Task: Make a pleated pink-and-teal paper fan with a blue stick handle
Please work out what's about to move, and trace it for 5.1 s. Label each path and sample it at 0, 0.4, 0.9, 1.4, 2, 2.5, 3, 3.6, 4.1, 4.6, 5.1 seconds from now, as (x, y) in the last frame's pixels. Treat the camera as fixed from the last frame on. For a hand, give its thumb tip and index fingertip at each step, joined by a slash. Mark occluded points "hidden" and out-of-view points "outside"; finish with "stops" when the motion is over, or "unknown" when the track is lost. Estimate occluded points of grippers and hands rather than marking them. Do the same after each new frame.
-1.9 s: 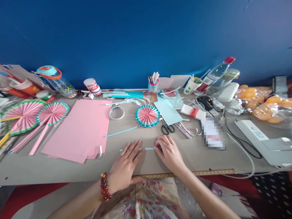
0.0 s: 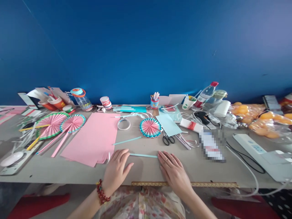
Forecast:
light blue paper stick: (143, 156) (149, 156) (145, 147) (156, 143) (141, 149) (138, 147) (131, 153) (131, 155) (133, 153) (136, 146) (139, 157)
light blue paper stick: (127, 141) (127, 141) (131, 138) (123, 135) (123, 132) stops
pink-and-teal pleated fan without handle: (150, 127) (150, 127) (150, 127) (150, 127) (151, 127) (149, 127) (143, 135) (144, 135) stops
left hand: (132, 163)/(132, 154) (135, 156)/(137, 159) (128, 141)/(130, 139) (147, 137)/(147, 135) (144, 143)/(141, 146) (138, 141)/(137, 144) (133, 149)/(134, 149) (136, 145)/(137, 143) (135, 142)/(136, 143) (133, 150)/(134, 151) (133, 159)/(134, 162)
right hand: (163, 166)/(157, 154) (163, 159)/(158, 151) (158, 150)/(157, 151) (161, 141)/(160, 138) (154, 124)/(152, 124) (152, 124)/(150, 124) (146, 134)/(146, 133) (147, 136)/(146, 133) (147, 137)/(146, 136) (154, 142)/(154, 142) (180, 140)/(178, 141)

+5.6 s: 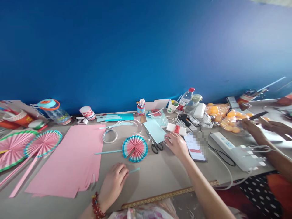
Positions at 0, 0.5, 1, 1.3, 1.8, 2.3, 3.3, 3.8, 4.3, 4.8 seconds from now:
white tape roll: (109, 136) (109, 136) (110, 139) (120, 158) (124, 157) (122, 156) (118, 163) (115, 163) (113, 162) (111, 162)
left hand: (126, 173)/(128, 175) (129, 173)/(130, 173) (109, 154)/(112, 148) (118, 162)/(119, 166) (125, 166)/(127, 166) (126, 166)/(127, 164) (119, 168)/(120, 172) (122, 173)/(126, 169) (122, 171)/(120, 175) (114, 170)/(119, 169)
right hand: (166, 139)/(164, 139) (125, 135)/(122, 134) (118, 145)/(116, 147) (129, 155)/(126, 154) (133, 163)/(131, 161) (131, 163)/(131, 163) (136, 165)/(137, 168) (139, 165)/(141, 168) (139, 168)/(140, 170) (135, 168)/(136, 171)

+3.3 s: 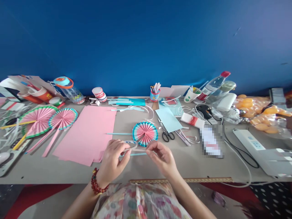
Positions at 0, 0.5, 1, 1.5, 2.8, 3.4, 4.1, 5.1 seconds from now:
white tape roll: (129, 145) (126, 144) (124, 144) (122, 143) (127, 143) stops
strip of white tape: (138, 150) (142, 152) (140, 152) (136, 150) (143, 152) stops
right hand: (147, 150)/(148, 152) (150, 150)/(151, 153) (149, 152)/(149, 155) (145, 152)/(146, 154) (152, 152)/(152, 153) stops

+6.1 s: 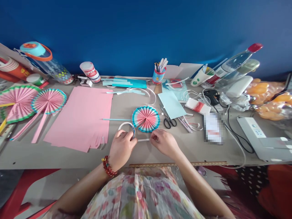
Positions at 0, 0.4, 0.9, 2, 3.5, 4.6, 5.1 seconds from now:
right hand: (153, 139)/(153, 140) (153, 138)/(153, 140) (153, 138)/(153, 140) (153, 141)/(152, 143) (152, 149)/(150, 152) (152, 150)/(150, 153) (152, 148)/(150, 151)

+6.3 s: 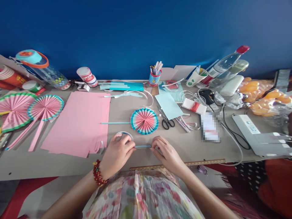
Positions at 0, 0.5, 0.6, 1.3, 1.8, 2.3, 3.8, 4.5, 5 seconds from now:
light blue paper stick: (141, 147) (140, 147) (135, 152) stops
white tape roll: (124, 137) (123, 135) (121, 134) (120, 136) (119, 138) (120, 135) (120, 136) (119, 132) (118, 132)
strip of white tape: (143, 146) (141, 145) (138, 143) (138, 140) (142, 143) (141, 144) (139, 140) (141, 139) (140, 146)
left hand: (134, 146)/(134, 149) (132, 142)/(132, 146) (128, 141)/(129, 145) (127, 140)/(127, 142) (132, 146)/(135, 141) (130, 144)/(133, 142) (127, 148)/(131, 143) (127, 140)/(133, 137) (130, 140)/(132, 140)
right hand: (154, 148)/(154, 151) (151, 144)/(152, 147) (148, 144)/(148, 147) (148, 139)/(150, 141) (153, 143)/(153, 145) (153, 144)/(154, 145) (154, 143)/(154, 144) (155, 141)/(153, 143) (153, 152)/(152, 155)

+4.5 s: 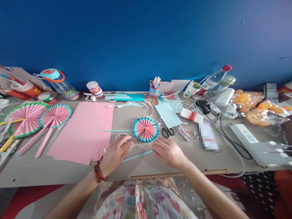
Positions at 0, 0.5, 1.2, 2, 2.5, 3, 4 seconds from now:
strip of white tape: (142, 146) (141, 154) (135, 161) (134, 158) (142, 152) (134, 151) (125, 146)
left hand: (128, 147)/(134, 144) (132, 147)/(133, 147) (134, 146)/(133, 150) (134, 141)/(133, 145) (137, 158)/(139, 152) (129, 151)/(132, 152) (118, 146)/(122, 147)
right hand: (155, 148)/(154, 151) (154, 158)/(153, 162) (143, 170)/(146, 176) (143, 166)/(148, 173) (148, 157)/(147, 160) (137, 152)/(137, 154) (133, 148)/(133, 146)

